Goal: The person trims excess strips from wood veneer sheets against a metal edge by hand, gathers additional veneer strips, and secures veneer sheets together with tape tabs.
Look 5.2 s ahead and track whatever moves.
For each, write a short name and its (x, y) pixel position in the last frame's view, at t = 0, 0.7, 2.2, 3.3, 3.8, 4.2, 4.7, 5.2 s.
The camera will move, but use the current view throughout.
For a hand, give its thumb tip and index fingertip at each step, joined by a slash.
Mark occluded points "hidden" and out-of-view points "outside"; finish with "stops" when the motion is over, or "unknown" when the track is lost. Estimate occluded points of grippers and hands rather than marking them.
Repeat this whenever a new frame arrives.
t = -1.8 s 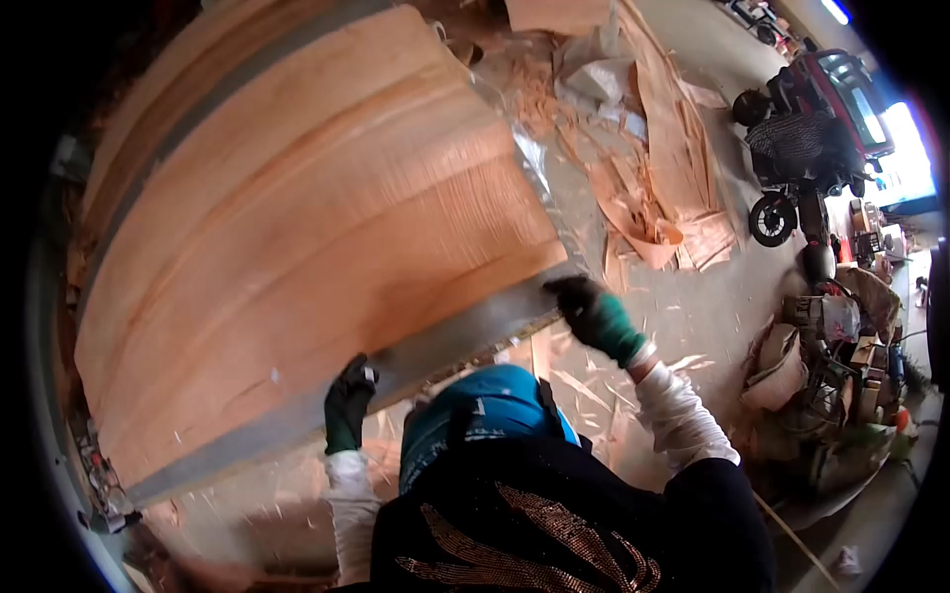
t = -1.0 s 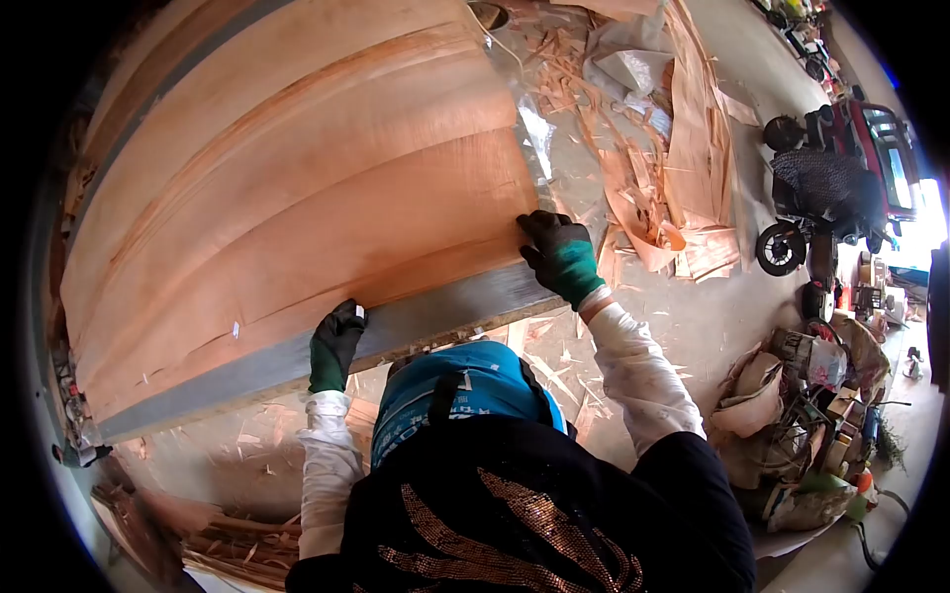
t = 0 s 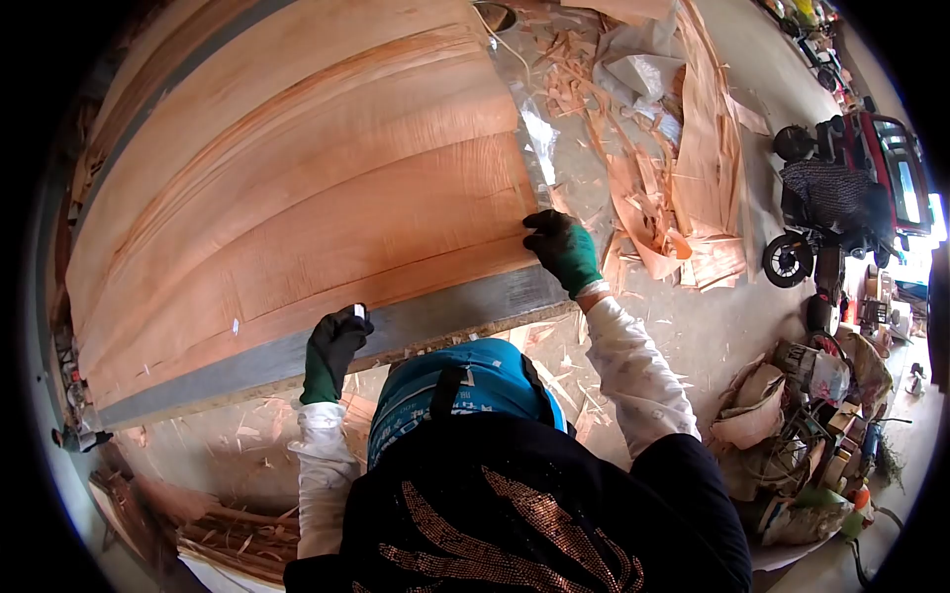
wide wood veneer sheet: (285, 166) (285, 166) (285, 166) (185, 217) (174, 243) (137, 290) (171, 332) (285, 286)
small white tape tab: (359, 311) (518, 227) hidden (383, 244) hidden hidden hidden hidden
left hand: (357, 326)/(360, 316) (511, 234)/(504, 235) (256, 308)/(237, 282) (221, 217)/(216, 195) (218, 252)/(211, 227) (211, 283)/(209, 285) (258, 318)/(258, 314) (265, 329)/(258, 311)
right hand: (530, 240)/(531, 224) (526, 236)/(529, 222) (288, 217)/(282, 164) (249, 226)/(238, 202) (254, 215)/(254, 178) (275, 249)/(264, 247) (326, 303)/(310, 292) (371, 294)/(357, 279)

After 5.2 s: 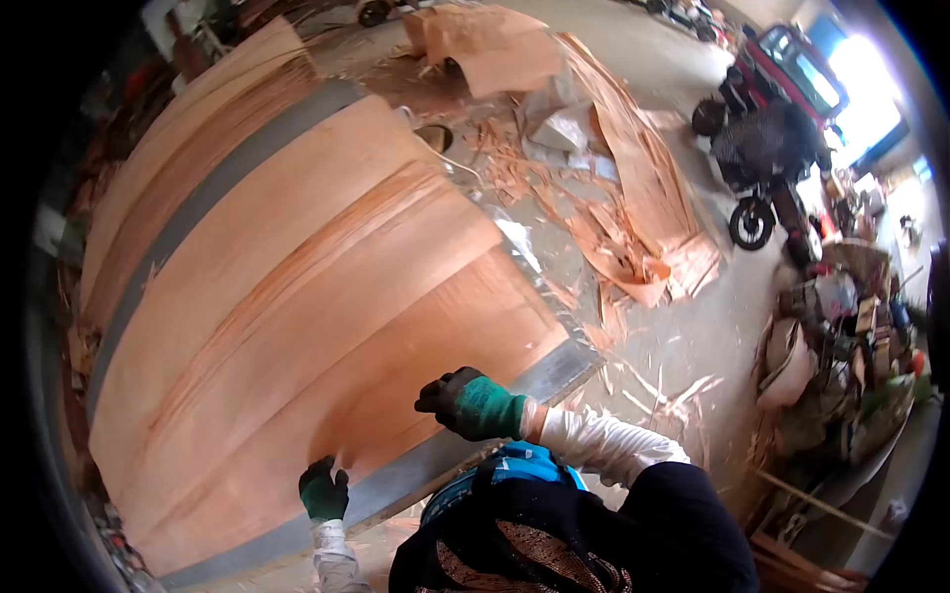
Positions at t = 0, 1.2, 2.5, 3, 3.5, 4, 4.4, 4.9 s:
long white perforated tape strip: hidden (553, 264) (723, 360) (723, 319) (758, 311) (778, 328) (760, 329) (772, 355)
left hand: (342, 475)/(330, 461) (474, 450)/(460, 439) (747, 438)/(737, 424) (742, 427)/(724, 421) (774, 380)/(762, 377) (782, 339)/(778, 330) (767, 350)/(762, 346) (777, 364)/(773, 358)
right hand: (444, 417)/(427, 409) (564, 271)/(568, 272) (746, 402)/(727, 409) (747, 349)/(740, 350) (765, 330)/(762, 326) (784, 325)/(776, 324) (773, 319)/(760, 309) (781, 299)/(776, 299)

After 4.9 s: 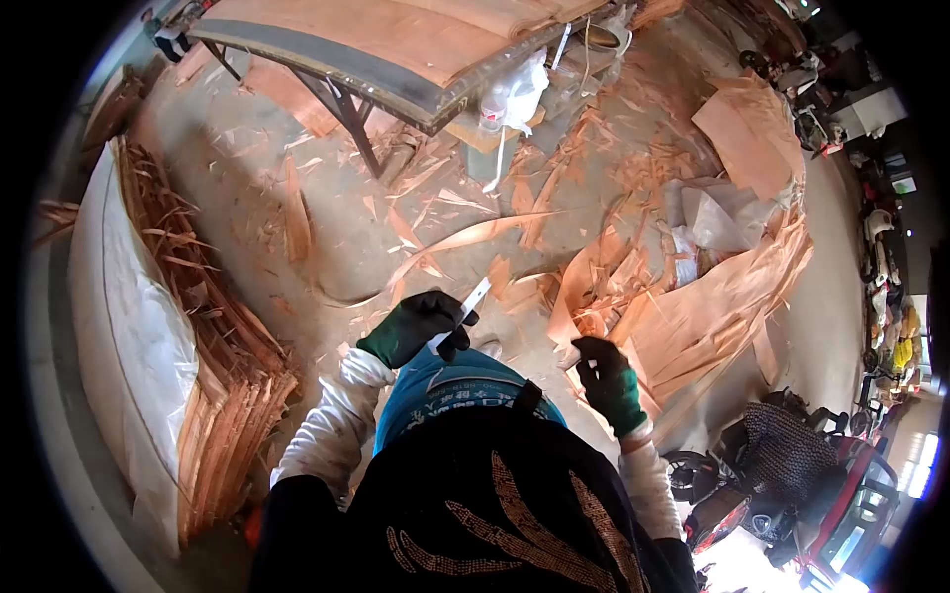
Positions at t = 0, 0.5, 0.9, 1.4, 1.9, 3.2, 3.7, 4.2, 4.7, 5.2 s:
long white perforated tape strip: (469, 304) (516, 247) (553, 124) (565, 28) (538, 13) (527, 82) (411, 176) (404, 167) (203, 339) (182, 427)
left hand: (454, 321)/(466, 318) (488, 266)/(500, 258) (509, 134)/(513, 150) outside (627, 30)/(620, 20) (581, 70)/(579, 68) (437, 133)/(419, 118) (399, 185)/(392, 175) (211, 330)/(214, 313) (197, 406)/(204, 396)
right hand: (584, 365)/(579, 346) (544, 238)/(547, 221) (587, 121)/(591, 123) (624, 45)/(624, 51) (616, 32)/(619, 39) (577, 69)/(580, 64) (458, 134)/(453, 139) (413, 148)/(416, 144) (222, 316)/(219, 312) (196, 382)/(192, 378)

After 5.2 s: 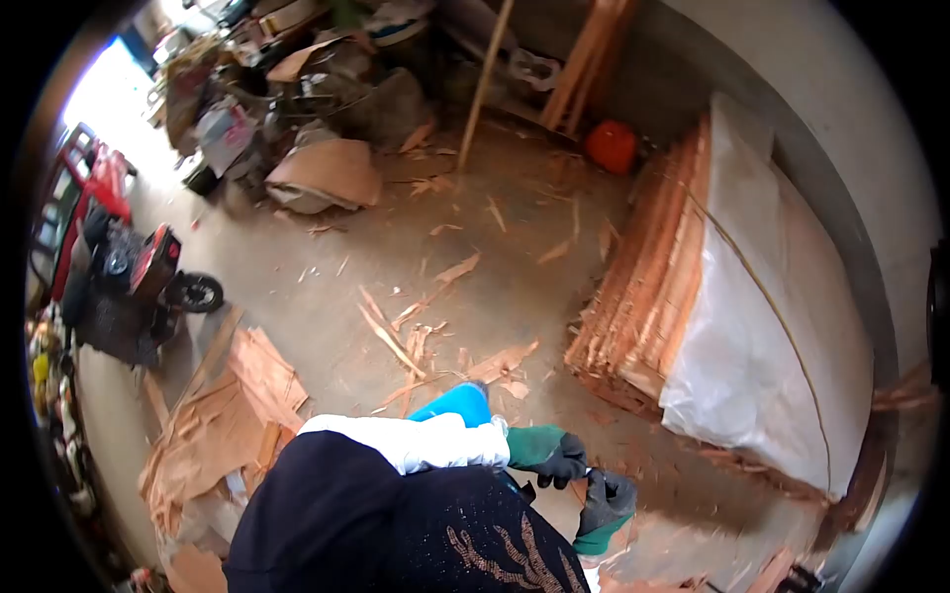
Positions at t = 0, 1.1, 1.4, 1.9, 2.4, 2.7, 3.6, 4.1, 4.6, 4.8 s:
long white perforated tape strip: (589, 470) hidden hidden (466, 111) stops
left hand: (580, 473)/(577, 473) outside outside outside outside outside outside outside outside outside
right hand: (595, 478)/(599, 483) (598, 74)/(596, 76) (622, 4)/(623, 0) outside outside outside unknown

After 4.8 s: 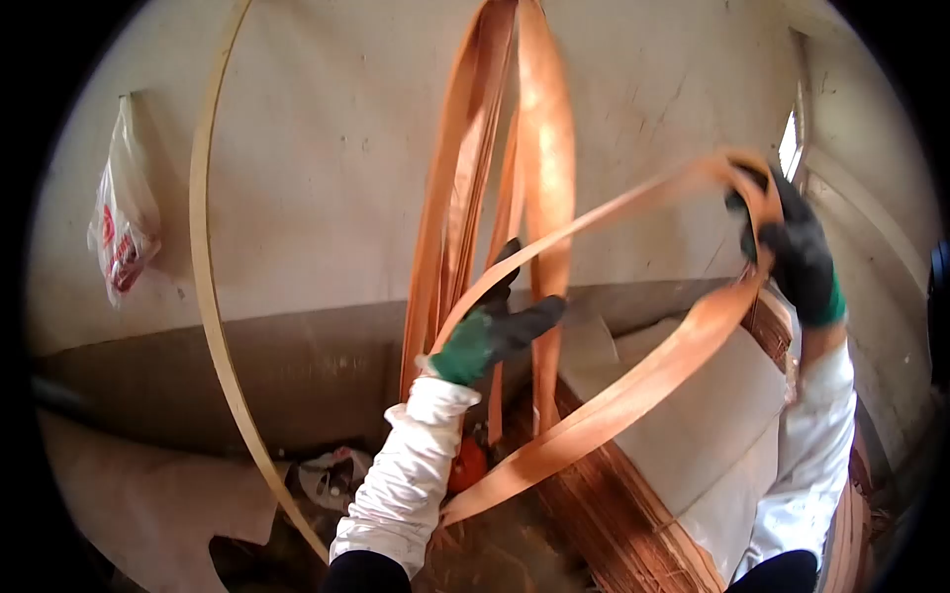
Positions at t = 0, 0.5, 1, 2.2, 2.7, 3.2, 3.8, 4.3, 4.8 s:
bunch of long veneer strips: (735, 166) (671, 570) outside hidden hidden hidden hidden hidden hidden
left hand: (549, 309)/(513, 258) (481, 506)/(502, 490) (748, 565)/(745, 559) unknown
right hand: (766, 236)/(742, 167) (730, 590)/(729, 554) unknown

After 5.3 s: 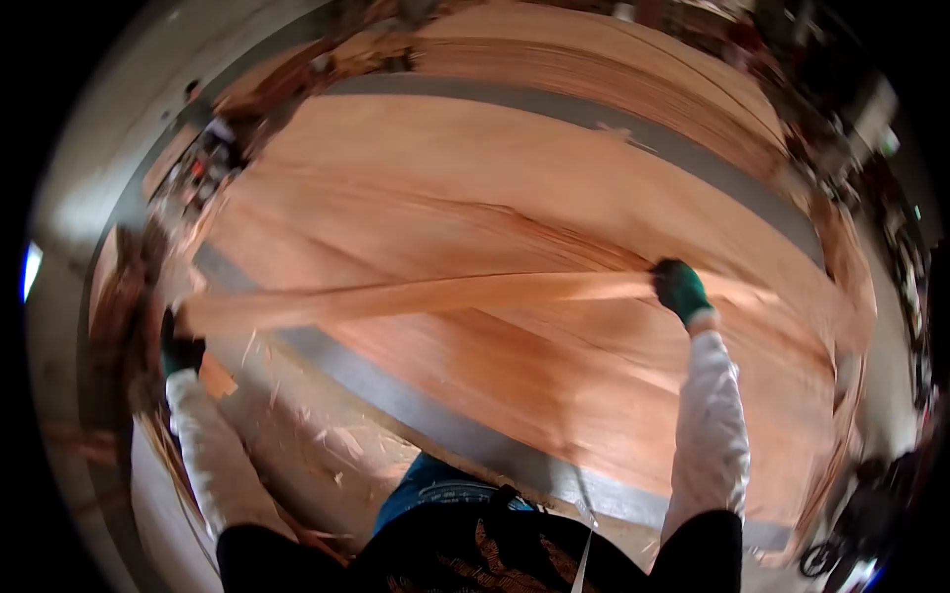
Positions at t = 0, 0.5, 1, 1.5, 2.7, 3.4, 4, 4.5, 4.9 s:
bunch of long veneer strips: (512, 289) (455, 218) (504, 195) (553, 246) (390, 165) stops
single narrow veneer strip: hidden hidden hidden hidden (470, 320) (304, 334) (245, 299) (243, 287) (257, 260)
left hand: (170, 311)/(179, 300) (233, 168)/(234, 163) (294, 95)/(296, 92) (293, 171)/(293, 167) (353, 207)/(369, 203) (197, 271)/(209, 253) (180, 256)/(186, 253) (181, 236)/(184, 234) (205, 229)/(205, 232)
right hand: (654, 278)/(652, 272) (621, 255)/(619, 251) (600, 224)/(605, 222) (565, 190)/(576, 174) (558, 443)/(557, 442) (573, 470)/(579, 472) (447, 404)/(455, 410) (473, 393)/(482, 398) (449, 369)/(462, 368)

